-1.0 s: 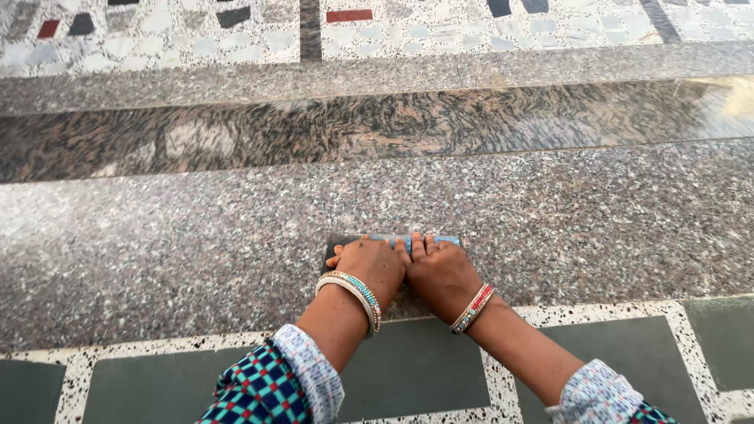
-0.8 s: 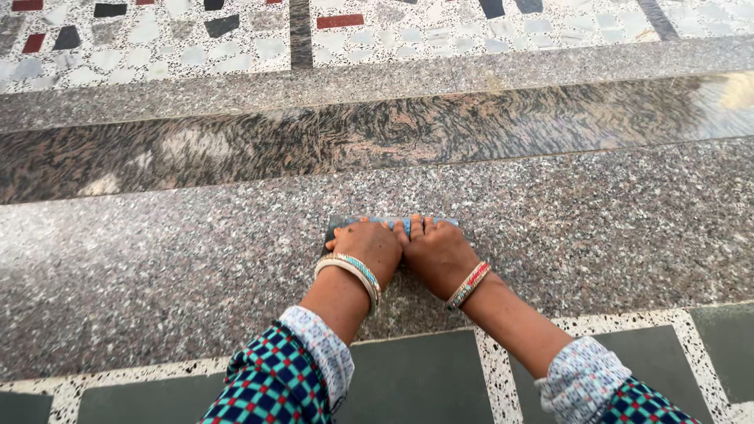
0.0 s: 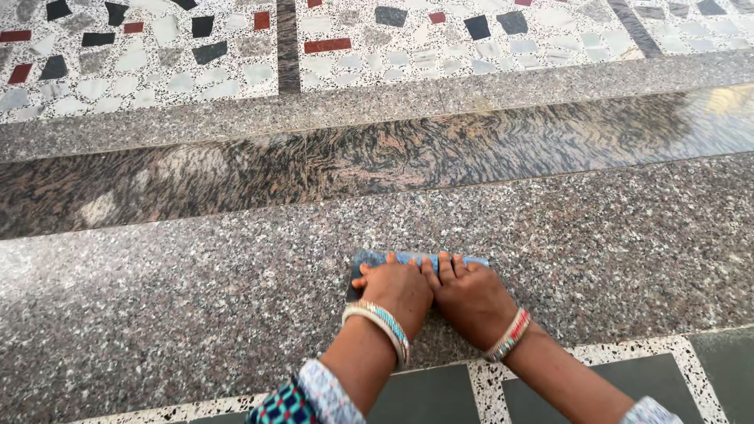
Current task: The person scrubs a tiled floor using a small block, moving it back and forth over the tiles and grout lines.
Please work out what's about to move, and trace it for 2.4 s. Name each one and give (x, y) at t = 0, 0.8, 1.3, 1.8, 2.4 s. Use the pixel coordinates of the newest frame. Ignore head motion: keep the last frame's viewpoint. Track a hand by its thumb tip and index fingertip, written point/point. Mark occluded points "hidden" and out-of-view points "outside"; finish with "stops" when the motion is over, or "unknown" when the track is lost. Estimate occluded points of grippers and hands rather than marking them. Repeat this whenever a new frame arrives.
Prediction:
blue-gray scrubbing block: (418, 266) (393, 266) (388, 226) (383, 237) (371, 255)
left hand: (408, 289)/(408, 264) (385, 288)/(388, 260) (379, 242)/(377, 220) (382, 258)/(388, 226) (351, 286)/(373, 252)
right hand: (441, 285)/(428, 259) (407, 285)/(398, 258) (398, 237)/(389, 217) (400, 250)/(386, 226) (379, 277)/(368, 249)

